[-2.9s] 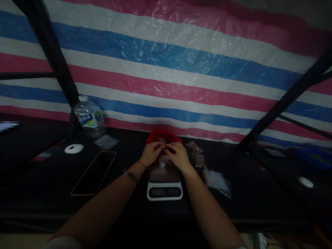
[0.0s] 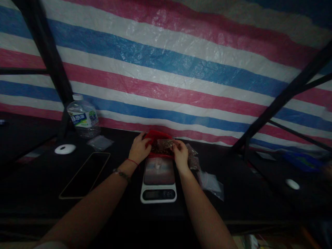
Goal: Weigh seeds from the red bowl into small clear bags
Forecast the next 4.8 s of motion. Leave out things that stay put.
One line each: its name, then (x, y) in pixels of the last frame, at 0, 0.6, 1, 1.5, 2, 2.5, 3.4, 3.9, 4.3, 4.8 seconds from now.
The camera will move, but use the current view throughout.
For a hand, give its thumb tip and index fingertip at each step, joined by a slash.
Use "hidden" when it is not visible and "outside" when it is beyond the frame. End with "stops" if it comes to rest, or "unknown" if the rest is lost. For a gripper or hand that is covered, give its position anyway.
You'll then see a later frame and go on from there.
small clear seed bag: (165, 145) (162, 146) (165, 144) (160, 136) (161, 135) (166, 140) (221, 180) (211, 183) (213, 188) hidden
stack of empty clear bags: (212, 185) (212, 185) (212, 185) (212, 185) (212, 185) (212, 185) (212, 185) (212, 185) (213, 193) (210, 195)
left hand: (149, 144)/(152, 140) (151, 145)/(156, 141) (155, 148)/(157, 141) (148, 143)/(152, 137) (149, 143)/(152, 137) (149, 140)/(150, 131) (214, 178)/(216, 168) (205, 182)/(206, 177) (203, 191)/(204, 188) (201, 195)/(202, 188)
right hand: (174, 145)/(174, 141) (168, 146)/(167, 145) (170, 144)/(170, 147) (163, 135)/(163, 137) (164, 135)/(165, 137) (177, 141)/(177, 143) (230, 184)/(231, 175) (217, 188)/(217, 182) (221, 189)/(220, 189) (216, 194)/(211, 187)

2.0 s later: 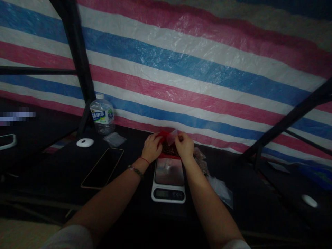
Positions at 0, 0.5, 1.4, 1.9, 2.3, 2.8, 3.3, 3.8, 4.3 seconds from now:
small clear seed bag: (173, 137) (178, 142) (230, 187) (219, 189) (221, 194) hidden hidden hidden hidden
stack of empty clear bags: (222, 191) (222, 191) (222, 191) (222, 191) (222, 199) (219, 201) (225, 193) stops
left hand: (160, 144)/(163, 137) (162, 141)/(163, 132) (224, 184)/(226, 175) (213, 188)/(214, 183) (211, 196)/(212, 193) (209, 200)/(210, 193) (211, 184)/(217, 176) (208, 189)/(210, 176) (211, 187)/(209, 174)
right hand: (176, 136)/(176, 139) (189, 144)/(189, 146) (240, 193)/(241, 184) (225, 195)/(225, 189) (229, 197)/(229, 197) (224, 201)/(219, 194) (230, 196)/(229, 194) (220, 196)/(223, 182) (227, 194)/(228, 182)

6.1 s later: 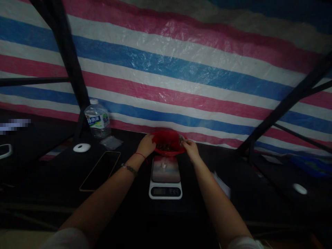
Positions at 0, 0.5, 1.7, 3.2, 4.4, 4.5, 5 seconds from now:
small clear seed bag: (183, 140) (183, 139) (165, 144) (165, 147) (164, 141) (163, 141) (171, 143)
left hand: (154, 142)/(158, 138) (155, 142)/(158, 136) (167, 150)/(169, 150) (160, 141)/(161, 142) (151, 141)/(152, 137) (151, 142)/(153, 139) (154, 146)/(157, 135)
right hand: (182, 142)/(180, 143) (183, 145)/(184, 139) (168, 149)/(167, 147) (171, 149)/(171, 142) (168, 140)/(167, 134) (167, 140)/(166, 134) (177, 140)/(175, 138)

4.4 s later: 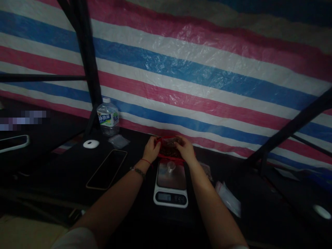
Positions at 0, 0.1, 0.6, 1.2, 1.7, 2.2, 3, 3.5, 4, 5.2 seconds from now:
small clear seed bag: (171, 144) (170, 144) (179, 146) (183, 145) (176, 146) (177, 149) (214, 167) (227, 195) hidden hidden
small clear seed bag: (206, 171) (206, 171) (206, 171) (206, 171) (206, 171) (206, 171) (206, 171) (206, 171) (206, 171) (174, 147)
left hand: (158, 142)/(159, 139) (158, 144)/(160, 141) (160, 148)/(165, 138) (161, 148)/(165, 137) (168, 148)/(169, 147) stops
right hand: (175, 144)/(175, 137) (175, 143)/(174, 136) (185, 144)/(182, 142) (189, 143)/(187, 141) (181, 147)/(181, 145) (186, 147)/(185, 147) (226, 167)/(224, 166) (236, 193)/(236, 184) (215, 187)/(218, 179) (180, 154)/(174, 143)

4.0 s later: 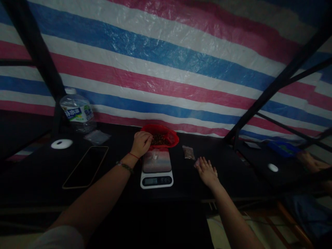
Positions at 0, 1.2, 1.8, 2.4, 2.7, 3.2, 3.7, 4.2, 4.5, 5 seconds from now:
small clear seed bag: (189, 153) (156, 136) (157, 140) (156, 140) (156, 140) (155, 137) (160, 138) (167, 133) (164, 136) (164, 137)
left hand: (151, 137)/(153, 140) (152, 137)/(154, 138) (156, 142)/(158, 144) (157, 142)/(159, 144) (156, 143)/(155, 147) (151, 139)/(152, 143) (151, 139)/(153, 141) (148, 135)/(149, 134) stops
right hand: (197, 165)/(200, 159) (164, 141)/(157, 131) (157, 144)/(157, 140) (159, 143)/(157, 142) (161, 143)/(162, 146) (166, 138)/(165, 133) (166, 138)/(165, 135) (172, 135)/(173, 133) (169, 137)/(169, 132) (170, 137)/(167, 135)

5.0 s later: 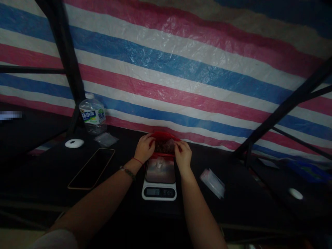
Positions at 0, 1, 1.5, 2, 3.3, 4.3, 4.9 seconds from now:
small clear seed bag: (170, 145) (172, 142) (173, 142) (175, 142) (222, 171) hidden hidden
left hand: (154, 142)/(156, 140) (155, 143)/(157, 141) (154, 143)/(156, 141) (152, 153)/(153, 155) (215, 174)/(214, 172) (208, 182)/(209, 179) (198, 183)/(199, 168)
right hand: (176, 145)/(173, 143) (176, 145)/(174, 141) (181, 144)/(181, 141) (182, 145)/(181, 144) (230, 179)/(231, 176) (219, 190)/(221, 176) (214, 191)/(212, 182)

